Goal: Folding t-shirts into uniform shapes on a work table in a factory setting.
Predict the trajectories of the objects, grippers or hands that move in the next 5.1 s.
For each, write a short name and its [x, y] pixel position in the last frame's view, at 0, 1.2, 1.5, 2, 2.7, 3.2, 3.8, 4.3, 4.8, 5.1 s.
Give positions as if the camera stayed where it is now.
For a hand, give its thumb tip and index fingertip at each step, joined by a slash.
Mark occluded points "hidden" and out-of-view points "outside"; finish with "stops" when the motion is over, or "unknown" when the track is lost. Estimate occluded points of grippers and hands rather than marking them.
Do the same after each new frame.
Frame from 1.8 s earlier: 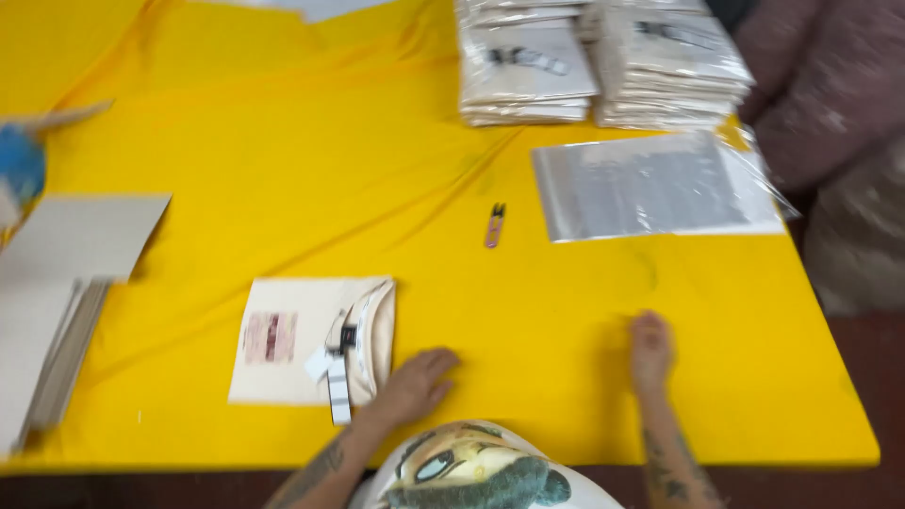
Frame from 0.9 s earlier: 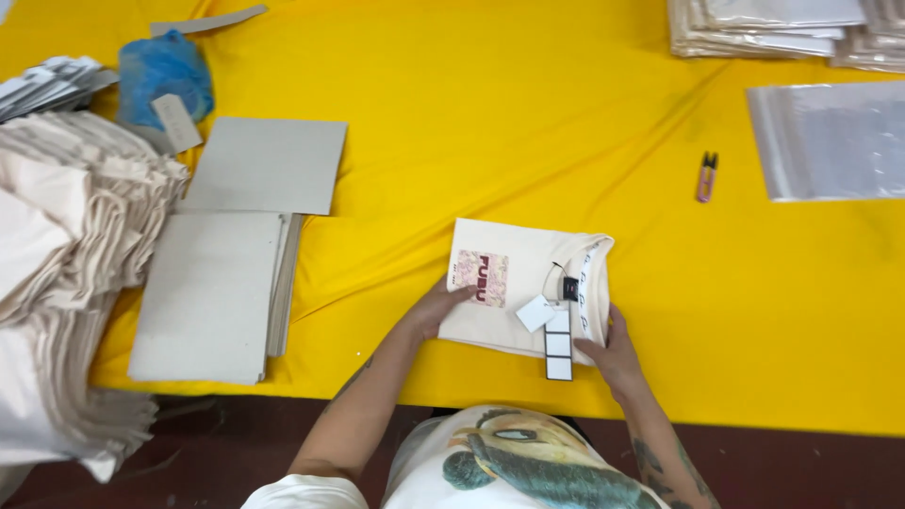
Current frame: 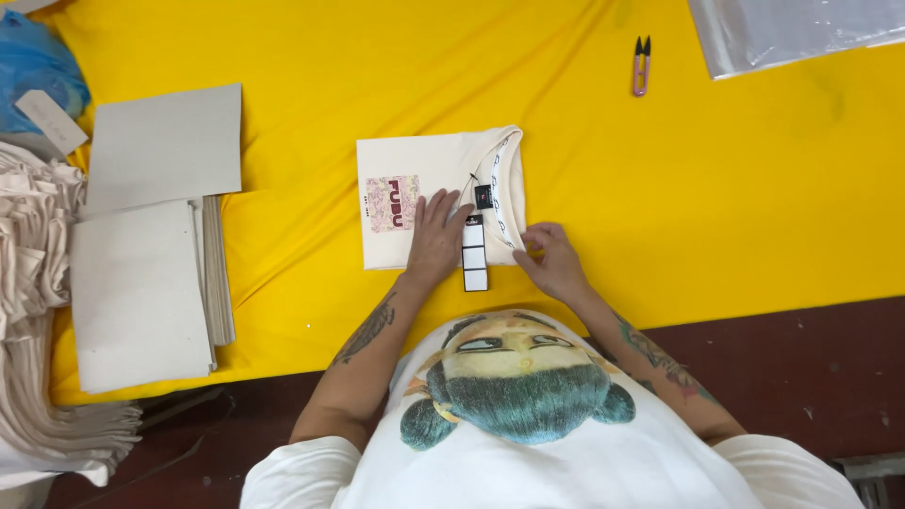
folded cream FUBU t-shirt: [440, 199] [444, 199] [442, 200] [437, 214] [360, 133] [384, 137] outside [314, 20] stops
left hand: [459, 224]/[473, 209] [496, 190]/[495, 160] [507, 213]/[510, 186] [514, 243]/[520, 223] [372, 193]/[382, 200] [286, 157]/[304, 141] [307, 39]/[311, 32] [287, 143]/[283, 132] [229, 228]/[230, 215] [224, 220]/[230, 209]
right hand: [515, 254]/[523, 240] [524, 155]/[500, 160] [538, 202]/[525, 199] [496, 201]/[486, 207] [424, 164]/[421, 147] [435, 96]/[416, 83] outside [445, 173]/[440, 152] [364, 115]/[370, 112] [390, 50]/[402, 58]

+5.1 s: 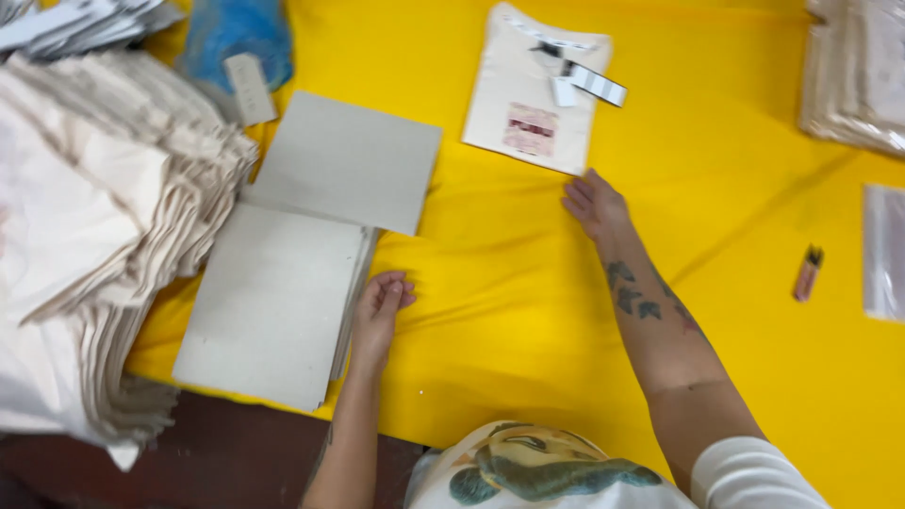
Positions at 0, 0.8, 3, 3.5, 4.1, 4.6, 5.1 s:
cream t-shirt with white hang tag: [57, 212] outside outside outside [655, 387] [593, 275] [597, 380]
left hand: [396, 286]/[403, 275] [77, 304]/[38, 300] outside outside [493, 242]/[511, 201] [433, 336]/[407, 327] [392, 465]/[367, 444]
right hand: [591, 169]/[588, 173] [560, 273]/[552, 269] outside outside outside [699, 429]/[694, 431] outside

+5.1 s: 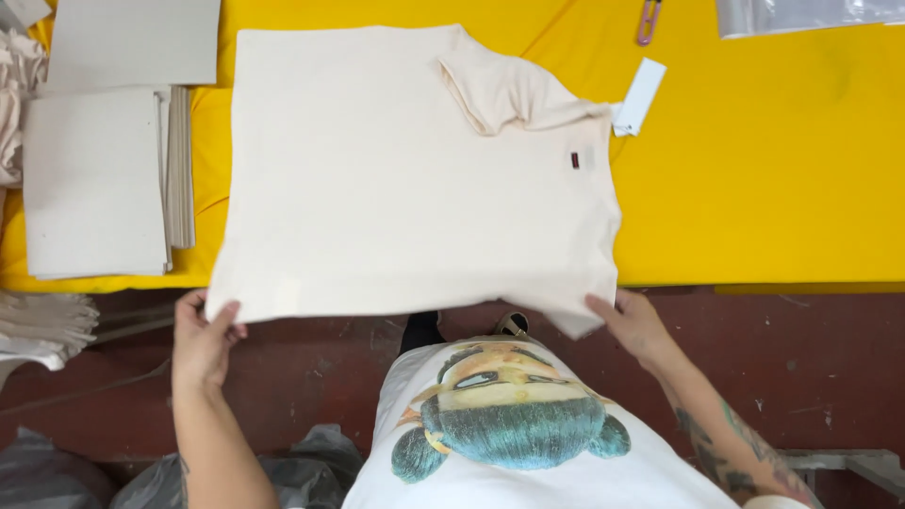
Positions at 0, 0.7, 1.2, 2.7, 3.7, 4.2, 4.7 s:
cream t-shirt with white hang tag: [417, 184] [425, 182] [411, 174] [470, 155] stops
grey cardboard sheet: [136, 40] [136, 40] [136, 40] [525, 189] [524, 186] [518, 190] [517, 190]
left hand: [236, 301]/[211, 289] [275, 123]/[277, 97] [259, 72]/[265, 52] [579, 134]/[580, 114] [579, 137]/[599, 109] [580, 127]/[581, 117] [569, 115]/[580, 90]
right hand: [589, 295]/[593, 301] [564, 54]/[554, 45] [486, 104]/[488, 78] [608, 233]/[611, 222] [538, 195]/[560, 164] [537, 195]/[557, 162] [524, 196]/[549, 157]

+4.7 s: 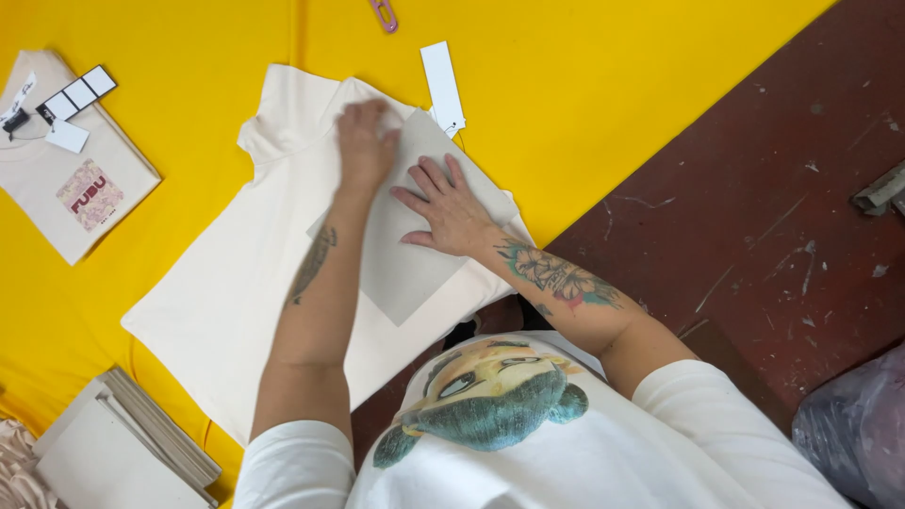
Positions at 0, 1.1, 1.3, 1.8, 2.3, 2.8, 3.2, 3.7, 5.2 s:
cream t-shirt with white hang tag: [322, 254] [334, 316] [339, 308] [347, 317] [356, 311] [316, 330] [342, 349] [330, 339] [309, 318]
grey cardboard sheet: [410, 216] [432, 275] stops
left hand: [389, 130]/[377, 105] [408, 257]/[406, 240] [234, 282]/[235, 256] [234, 429]/[226, 415] [200, 363]/[194, 370] [249, 280]/[241, 274] [427, 122]/[412, 116] [396, 123]/[395, 115] [362, 261]/[395, 233]
right hand: [400, 242]/[394, 191] [414, 234]/[423, 218] [408, 233]/[408, 209] [408, 228]/[406, 204] [413, 227]/[408, 199] [407, 217]/[413, 196] [420, 219]/[416, 189] [413, 193]/[406, 181] [416, 180]/[422, 196]

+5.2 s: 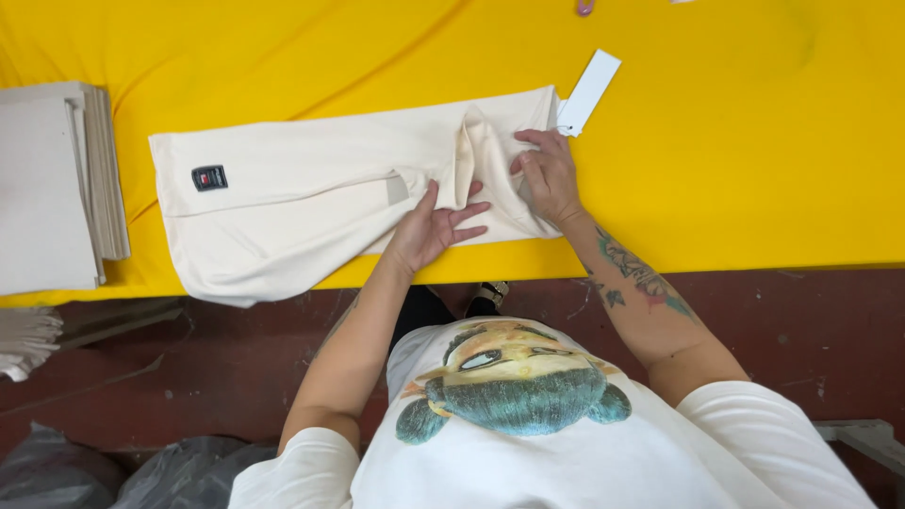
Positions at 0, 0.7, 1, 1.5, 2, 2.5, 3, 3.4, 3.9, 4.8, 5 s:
cream t-shirt with white hang tag: [368, 191] [363, 197] [369, 195] [362, 183] [367, 181] [364, 195] [368, 196] [383, 202] stops
left hand: [435, 181]/[476, 181] [311, 272]/[305, 245] [207, 242]/[208, 228] [170, 211]/[177, 209] [201, 208]/[196, 180] [267, 162]/[273, 149] [480, 158]/[477, 146] [475, 142]/[472, 119] [458, 171]/[460, 143] [509, 211]/[524, 184] [506, 204]/[521, 181]
right hand: [528, 153]/[516, 170] [509, 165]/[518, 158] [514, 167]/[522, 163] [520, 160]/[528, 157] [520, 159]/[529, 156] [521, 166]/[525, 161] [516, 167]/[521, 166] [519, 173]/[523, 171] [509, 160]/[518, 160] [505, 162]/[519, 160] [508, 181]/[525, 167]

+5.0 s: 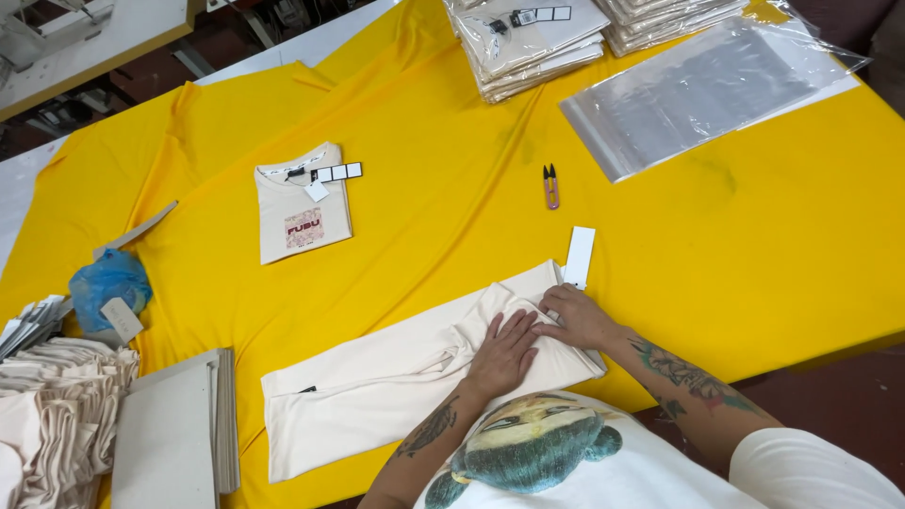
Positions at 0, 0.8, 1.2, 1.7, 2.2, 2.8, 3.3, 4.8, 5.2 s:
cream t-shirt with white hang tag: [428, 372] [424, 371] [424, 380] [422, 372] [424, 360] [459, 347] [501, 319] [461, 332] [426, 359]
left hand: [537, 348]/[543, 326] [510, 289]/[512, 289] [496, 292]/[510, 277] [492, 296]/[491, 285] [518, 309]/[516, 306] [530, 327]/[534, 319] [529, 323]/[531, 314] [528, 313]/[536, 292] [537, 306]/[539, 297]
right hand: [531, 328]/[543, 314] [535, 311]/[542, 308] [531, 309]/[542, 307] [528, 306]/[539, 304] [527, 304]/[534, 302] [581, 209]/[584, 167] outside [534, 313]/[530, 288] [533, 329]/[534, 279]

